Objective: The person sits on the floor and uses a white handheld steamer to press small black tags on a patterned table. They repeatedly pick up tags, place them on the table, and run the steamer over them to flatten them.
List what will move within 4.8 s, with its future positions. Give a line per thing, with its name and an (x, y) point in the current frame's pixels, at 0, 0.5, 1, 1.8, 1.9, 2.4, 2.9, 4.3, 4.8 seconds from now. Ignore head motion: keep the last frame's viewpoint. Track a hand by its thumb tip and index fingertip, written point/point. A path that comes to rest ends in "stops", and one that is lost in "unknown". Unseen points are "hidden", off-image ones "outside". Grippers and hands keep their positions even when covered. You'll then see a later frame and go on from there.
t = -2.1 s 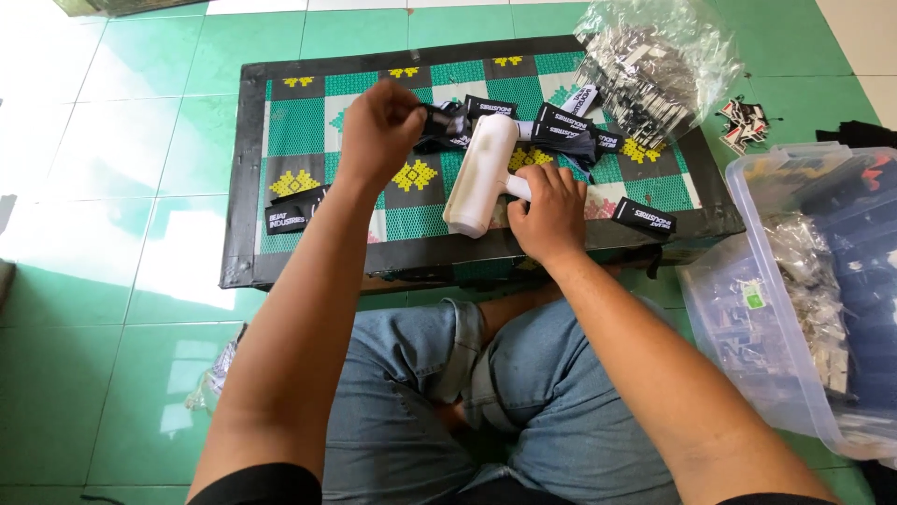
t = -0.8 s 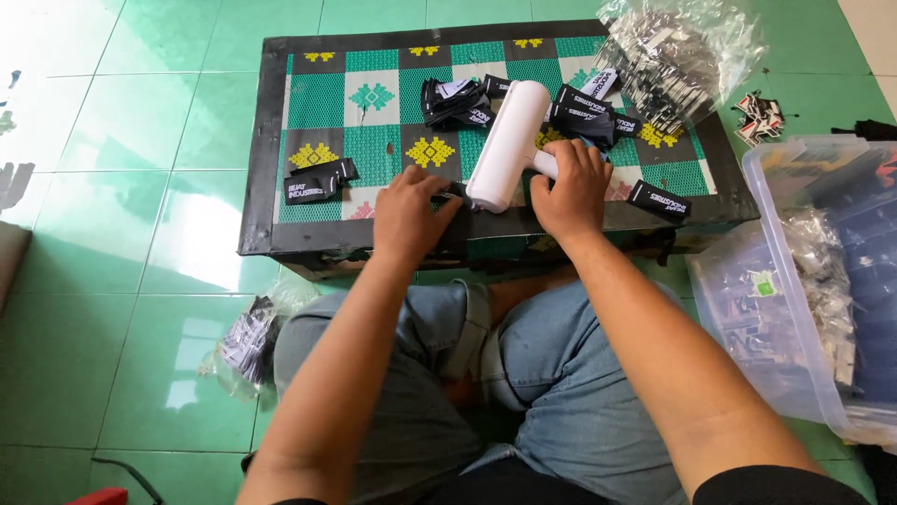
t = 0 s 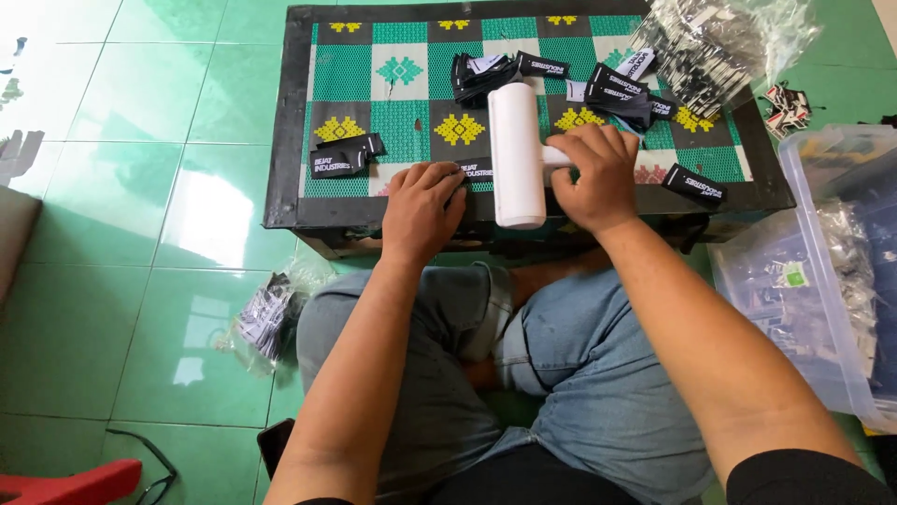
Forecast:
white handheld roller-shaped steamer: (521, 156) (494, 169) (530, 169) (538, 175) (536, 171) (518, 180) (510, 172) (523, 168) (531, 171)
right hand: (567, 168)/(552, 145) (537, 162)/(520, 147) (576, 159)/(560, 146) (583, 168)/(567, 155) (581, 165)/(567, 152) (564, 171)/(549, 163) (553, 166)/(539, 154) (570, 165)/(557, 152) (576, 162)/(564, 154)

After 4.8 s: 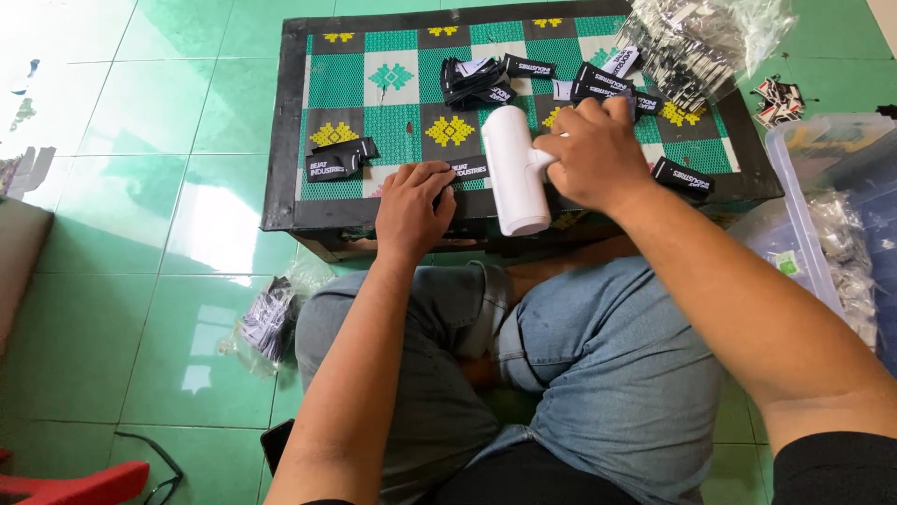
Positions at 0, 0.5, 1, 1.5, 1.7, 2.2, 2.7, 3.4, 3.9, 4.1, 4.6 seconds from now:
white handheld roller-shaped steamer: (519, 168) (492, 175) (539, 165) (529, 169) (521, 171) (488, 176) (482, 176) (484, 174) (520, 167) (497, 168) (523, 168)
black tag with white reverse: (467, 168) (457, 171) (473, 166) (450, 171) (447, 171) (445, 164) (445, 168) (445, 168) (467, 171) (457, 172) (467, 170)
right hand: (562, 158)/(549, 150) (535, 166)/(524, 157) (587, 160)/(571, 148) (575, 166)/(556, 152) (568, 166)/(550, 154) (534, 168)/(518, 157) (525, 166)/(509, 159) (526, 165)/(514, 158) (566, 160)/(551, 150) (545, 164)/(527, 153) (569, 163)/(552, 152)

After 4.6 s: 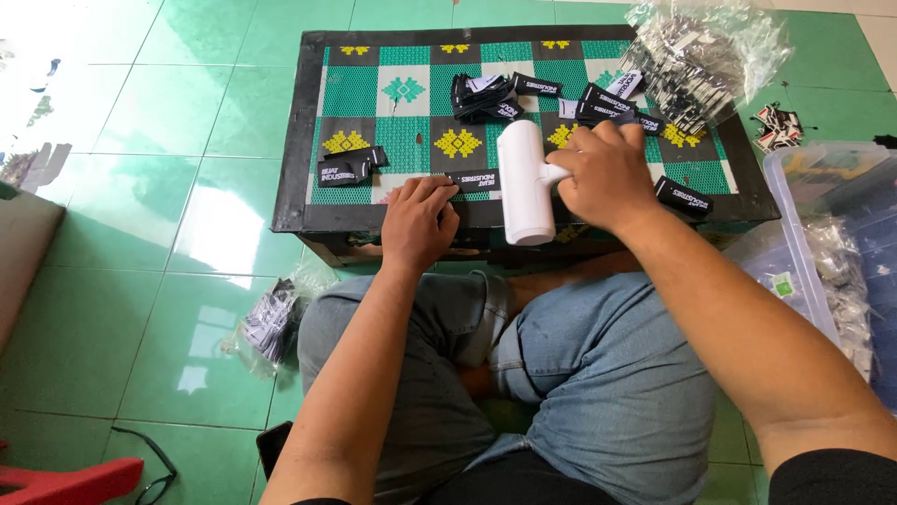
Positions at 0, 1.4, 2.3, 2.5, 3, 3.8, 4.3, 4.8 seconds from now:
white handheld roller-shaped steamer: (528, 181) (496, 186) (514, 190) (532, 181) (516, 191) (552, 180) (551, 178) (506, 184)
black tag with white reverse: (474, 181) (458, 181) (468, 182) (474, 182) (468, 183) (465, 192) (462, 196) (471, 184)
left hand: (446, 204)/(455, 192) (448, 207)/(456, 191) (449, 207)/(456, 193) (448, 206)/(456, 193) (448, 206)/(457, 195) (464, 235)/(458, 212) (439, 185)/(423, 162) (461, 210)/(464, 185)
right hand: (573, 177)/(556, 166) (538, 183)/(522, 172) (557, 184)/(542, 174) (579, 178)/(561, 168) (558, 185)/(542, 175) (602, 193)/(583, 167) (596, 192)/(582, 165) (553, 188)/(533, 167)

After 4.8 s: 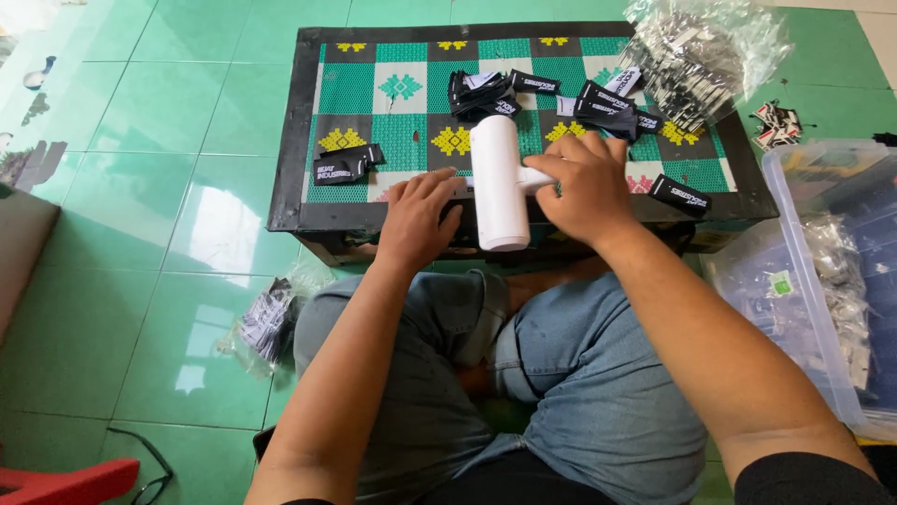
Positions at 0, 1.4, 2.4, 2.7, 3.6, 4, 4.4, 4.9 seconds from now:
white handheld roller-shaped steamer: (503, 182) (505, 180) (536, 183) (513, 186) (535, 187) (528, 191) (523, 187) (488, 189)
black tag with white reverse: (468, 182) (464, 187) (479, 187) (470, 188) (445, 169) (449, 169) (454, 173) (451, 178)
left hand: (459, 209)/(461, 184) (454, 211)/(457, 195) (454, 210)/(457, 195) (454, 211)/(457, 195) (462, 211)/(455, 190) (463, 213)/(460, 185) (466, 213)/(448, 174) (463, 233)/(453, 192)
right hand: (550, 186)/(530, 164) (554, 178)/(535, 165) (582, 180)/(563, 166) (560, 184)/(541, 170) (584, 191)/(565, 169) (576, 192)/(556, 171) (573, 188)/(551, 170) (532, 187)/(514, 172)

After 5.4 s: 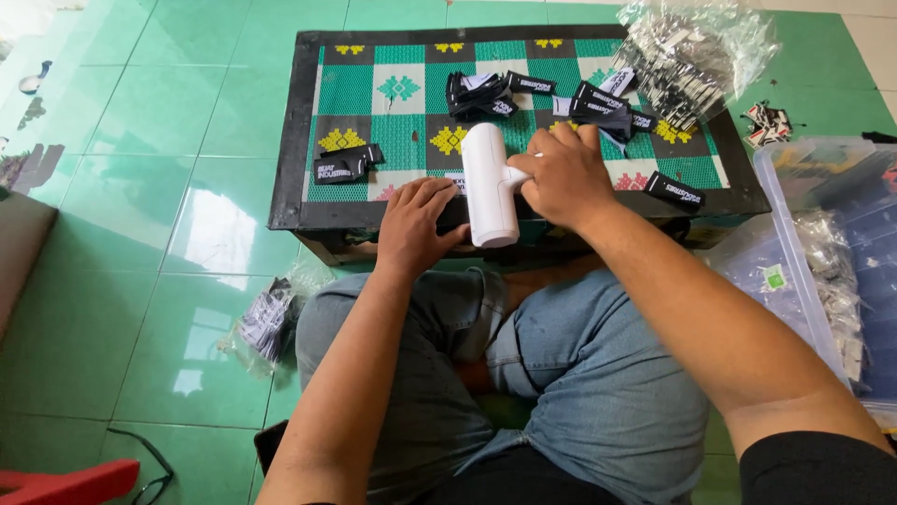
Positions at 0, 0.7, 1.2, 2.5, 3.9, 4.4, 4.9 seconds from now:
white handheld roller-shaped steamer: (492, 184) (490, 186) (526, 181) (536, 146) (533, 153) stops
black tag with white reverse: (457, 182) (454, 179) (473, 182) (473, 206) (334, 167) hidden hidden
left hand: (465, 229)/(454, 190) (465, 229)/(454, 190) (468, 228)/(454, 190) (461, 229)/(460, 217) (316, 167)/(318, 155) (364, 181)/(352, 163) (326, 152)/(323, 151)
right hand: (532, 177)/(519, 167) (531, 182)/(515, 169) (571, 178)/(554, 167) (573, 170)/(564, 145) (569, 177)/(562, 151) stops

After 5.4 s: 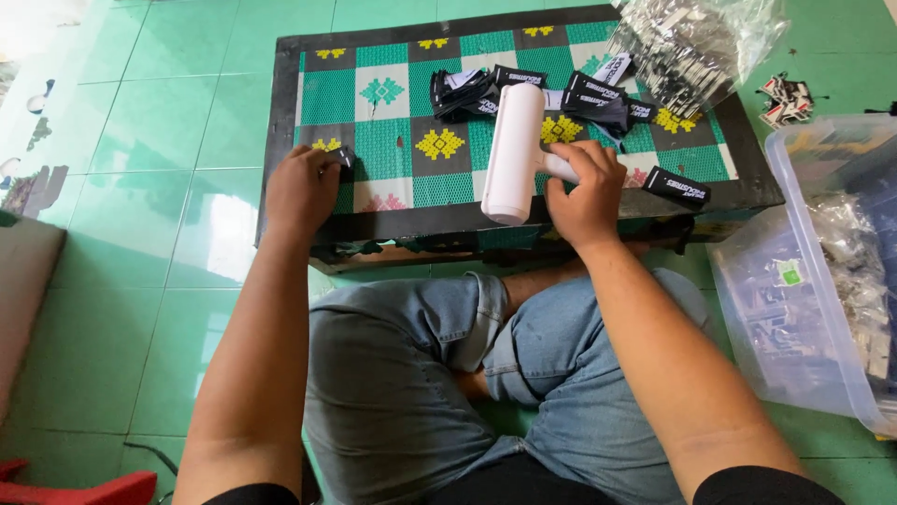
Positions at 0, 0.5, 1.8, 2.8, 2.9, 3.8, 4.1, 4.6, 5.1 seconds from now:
black tag with white lettering: hidden hidden hidden (470, 83) (471, 80) (439, 194) (429, 201) (455, 179) (465, 186)
left hand: (336, 166)/(335, 166) (348, 164)/(333, 166) (459, 91)/(460, 93) (456, 85)/(458, 86) (454, 78)/(458, 81) (437, 206)/(421, 208) (421, 192)/(436, 195) (464, 191)/(443, 174) (456, 197)/(461, 181)

